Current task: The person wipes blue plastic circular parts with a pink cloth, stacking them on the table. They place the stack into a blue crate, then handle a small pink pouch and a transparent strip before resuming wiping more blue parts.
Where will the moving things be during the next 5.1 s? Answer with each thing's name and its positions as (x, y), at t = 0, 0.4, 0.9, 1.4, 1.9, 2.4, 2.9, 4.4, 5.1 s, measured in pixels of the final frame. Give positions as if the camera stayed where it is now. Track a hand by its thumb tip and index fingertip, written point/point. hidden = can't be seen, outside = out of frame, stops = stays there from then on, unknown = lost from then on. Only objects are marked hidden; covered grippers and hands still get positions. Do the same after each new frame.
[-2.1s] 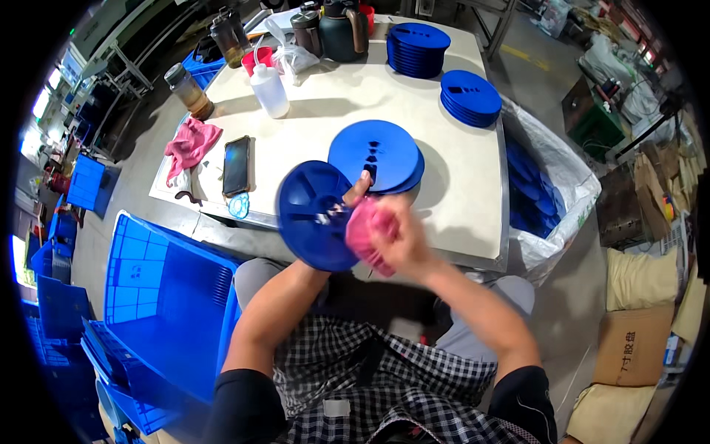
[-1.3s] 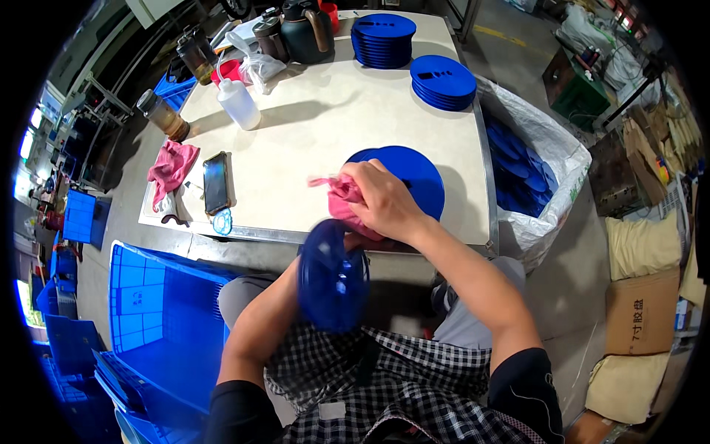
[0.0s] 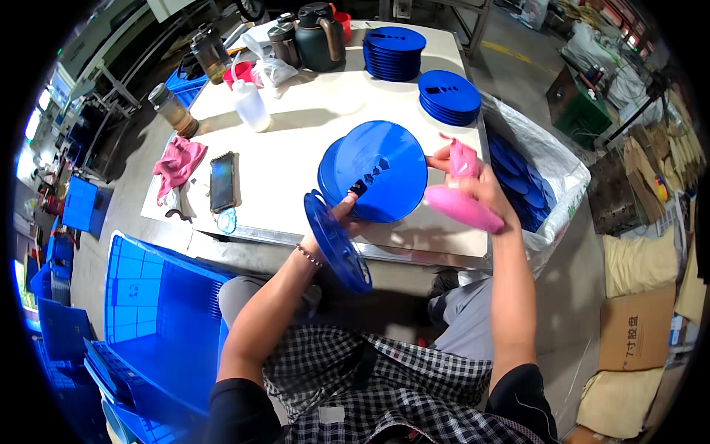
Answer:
pink cloth pad: (461, 198) (393, 209) (306, 292) (387, 178) (394, 174) (394, 188) (431, 179) (334, 234) (344, 241)
bunch of blue spoked discs: (337, 242) (333, 235) (356, 229) (332, 242) (332, 256) (325, 255) (313, 247) (356, 285) (314, 238)
small stack of blue discs: (375, 172) (365, 161) (395, 178) (353, 173) (392, 208) (401, 225) (384, 200) (412, 205) (379, 178)
left hand: (354, 198)/(356, 194) (368, 201)/(374, 197) (376, 205)/(385, 193) (348, 203)/(375, 193) (368, 234)/(382, 227) (352, 244)/(375, 235) (351, 242)/(357, 225) (369, 205)/(376, 206) (348, 210)/(359, 201)
right hand: (456, 184)/(438, 161) (395, 192)/(401, 169) (323, 224)/(321, 199) (390, 160)/(396, 148) (401, 155)/(408, 144) (398, 169)/(403, 158) (430, 164)/(441, 158) (329, 219)/(326, 193) (345, 225)/(347, 203)

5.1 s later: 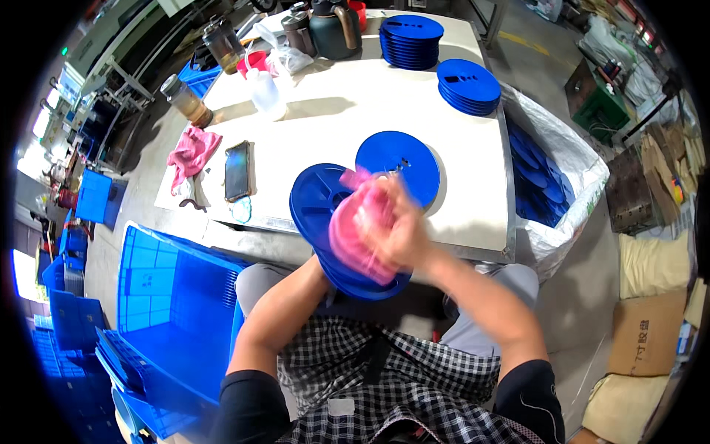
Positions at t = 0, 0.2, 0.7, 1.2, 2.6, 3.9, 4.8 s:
pink cloth pad: (362, 231) (390, 172) (436, 162) (388, 209) (437, 189) (434, 178) (450, 182)
bunch of blue spoked discs: (331, 228) (369, 240) (349, 247) (339, 261) (321, 223) (358, 194) (288, 186)
small stack of blue discs: (398, 166) (443, 176) (413, 197) (421, 225) hidden hidden hidden
left hand: (366, 199)/(377, 190) (387, 205)/(395, 197) (374, 218)/(387, 210) (379, 239)/(385, 231) (349, 191)/(373, 178) (359, 166)/(371, 143) (302, 106)/(323, 110)
right hand: (363, 214)/(366, 192) (397, 150)/(401, 136) (442, 142)/(447, 133) (389, 196)/(388, 179) (438, 165)/(446, 154) (439, 159)/(449, 146) (456, 101)/(467, 94)

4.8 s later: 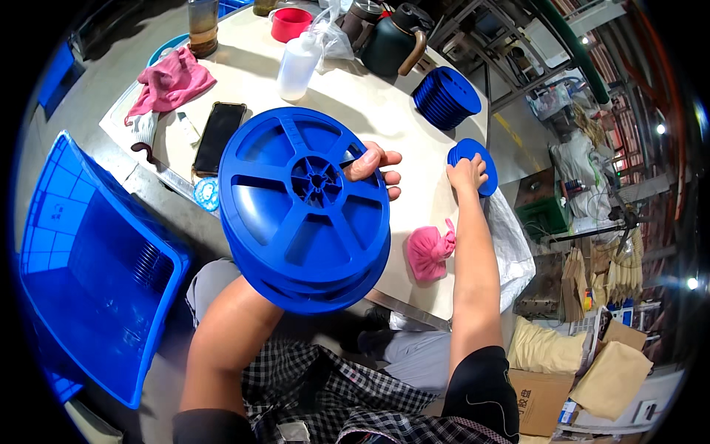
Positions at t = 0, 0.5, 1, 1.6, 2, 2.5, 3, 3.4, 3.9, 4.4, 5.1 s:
pink cloth pad: (429, 251) (429, 251) (429, 251) (429, 251) (429, 251) (429, 251) (445, 216) (408, 246) (435, 213) (401, 263) (466, 345)
bunch of blue spoked discs: (306, 206) (331, 220) (318, 264) (325, 266) (323, 259) (290, 255) (341, 298) (337, 296) (335, 288) (322, 280) (332, 271)
stack of blue discs: (474, 164) (428, 162) (394, 209) (398, 208) (395, 210) (383, 211) (426, 261) (414, 233) (419, 236) (413, 232) (391, 210)
left hand: (376, 131)/(387, 146) (375, 189)/(392, 201) (371, 252)/(386, 243) (385, 253)/(392, 248) (370, 244)/(376, 241) (342, 219)/(342, 221) (398, 275)/(393, 272) (401, 269)/(396, 267) (395, 266)/(390, 261) (380, 255)/(378, 248) (375, 233)/(378, 235)
right hand: (449, 168)/(461, 167) (410, 193)/(424, 181) (366, 249)/(376, 228) (365, 245)/(383, 222) (372, 247)/(377, 230) (426, 257)/(458, 220) (448, 208)/(461, 206) (401, 246)/(418, 242) (434, 209)/(447, 209) (395, 275)/(410, 252) (468, 338)/(458, 317)

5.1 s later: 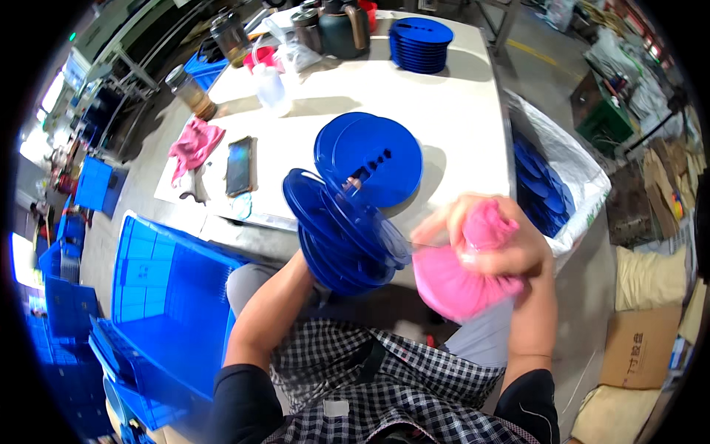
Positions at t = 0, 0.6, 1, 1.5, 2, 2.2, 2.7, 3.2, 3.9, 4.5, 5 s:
pink cloth pad: (468, 270) (380, 204) (347, 275) (405, 160) (408, 186) (453, 151) (395, 172) (465, 190) (350, 226) (381, 200) (405, 198)
bunch of blue spoked discs: (342, 233) (357, 261) (329, 215) (359, 260) (346, 252) (341, 248) (354, 257) (347, 250) (364, 293) (372, 276) (347, 250)
stack of blue discs: (371, 160) (428, 170) (396, 165) (417, 208) (382, 165) (400, 170) (412, 173) (390, 165) (425, 181) (441, 185) (399, 153)
left hand: (366, 186)/(377, 188) (387, 195)/(396, 196) (371, 197)/(380, 197) (377, 204)/(386, 202) (373, 196)/(386, 189) (368, 193)/(382, 194) (391, 210)/(395, 203) (370, 192)/(377, 187) (384, 203)/(389, 200) (399, 204)/(405, 201) (391, 206)/(397, 204)
right hand: (470, 260)/(453, 238) (381, 195)/(391, 186) (345, 278)/(349, 256) (406, 152)/(420, 140) (407, 183)/(420, 167) (441, 148)/(454, 141) (398, 173)/(409, 153) (458, 173)/(446, 157) (356, 210)/(364, 179) (379, 189)/(382, 166) (408, 192)/(416, 174)

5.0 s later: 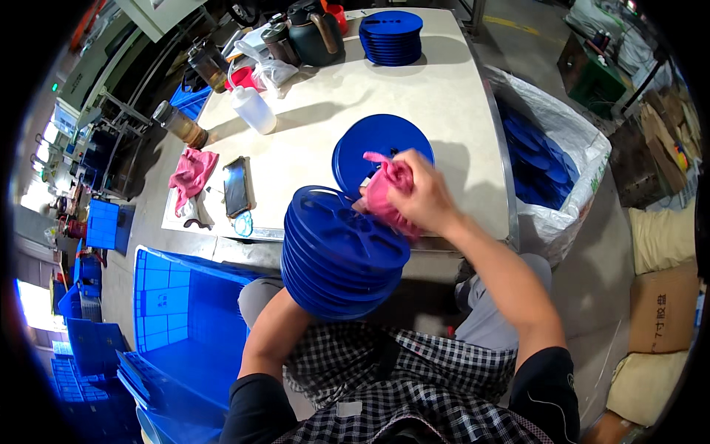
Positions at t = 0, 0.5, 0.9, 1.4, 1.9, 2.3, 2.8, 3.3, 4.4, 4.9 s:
pink cloth pad: (387, 194) (413, 146) (395, 203) (421, 140) (452, 202) (350, 238) (368, 186) (403, 165) (423, 172) (360, 181)
bunch of blue spoked discs: (343, 253) (363, 270) (339, 256) (357, 259) (341, 248) (332, 258) (373, 271) (355, 255) (343, 252) (362, 266)
stack of blue discs: (379, 151) (410, 199) (381, 172) (399, 184) (371, 172) (391, 167) (441, 185) (395, 188) (388, 184) (429, 183)
left hand: (379, 204)/(386, 201) (384, 229)/(391, 219) (375, 220)/(384, 210) (377, 215)/(384, 207) (367, 209)/(374, 201) (371, 214)/(378, 205) (386, 212)/(393, 205) (373, 215)/(382, 207) (365, 212)/(374, 202) (381, 212)/(390, 203)
right hand: (394, 187)/(398, 169) (394, 144)/(409, 137) (393, 196)/(405, 184) (420, 135)/(433, 124) (457, 192)/(424, 150) (354, 213)/(357, 185) (371, 177)/(375, 161) (405, 150)/(414, 138) (405, 177)/(419, 166) (360, 191)/(372, 171)

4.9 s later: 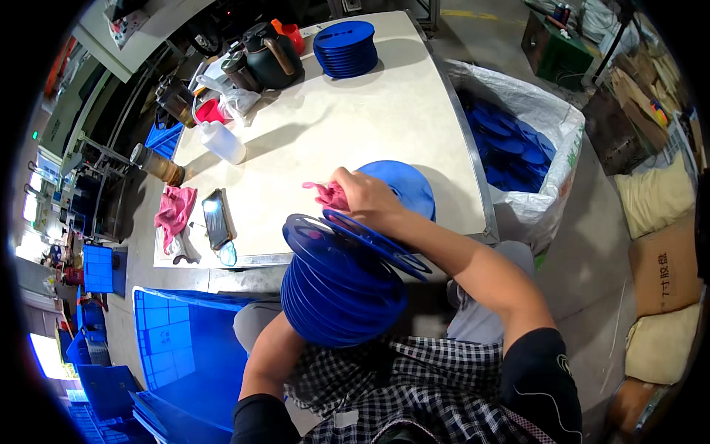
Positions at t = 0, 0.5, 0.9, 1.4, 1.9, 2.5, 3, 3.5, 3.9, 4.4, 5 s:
pink cloth pad: (332, 196) (428, 192) (413, 197) (390, 191) (403, 271) (415, 279) (336, 271) (332, 248) (330, 245) (356, 188) (349, 165)
bunch of blue spoked discs: (344, 280) (331, 273) (331, 273) (305, 261) (310, 277) (309, 263) (292, 271) (326, 299) (322, 297) (321, 270) (361, 248)
stack of blue discs: (399, 189) (356, 187) (350, 178) (336, 167) (347, 180) (344, 179) (360, 172) (413, 190) (406, 188) (378, 224) hidden
left hand: (355, 225)/(364, 214) (343, 222)/(352, 211) (344, 214)/(354, 203) (324, 219)/(336, 206) (322, 211)/(337, 197) (315, 223)/(325, 220) (331, 218)/(340, 212) (350, 209)/(359, 204) (350, 210)/(361, 206) (341, 234)/(352, 230) (336, 254)/(343, 250)
right hand: (332, 207)/(342, 185) (419, 191)/(394, 172) (403, 185)/(386, 151) (384, 181)/(377, 158) (395, 273)/(358, 254) (404, 276)/(380, 256) (334, 241)/(333, 220) (332, 220)/(332, 204) (329, 219)/(331, 194) (346, 191)/(355, 179) (347, 176)/(364, 169)

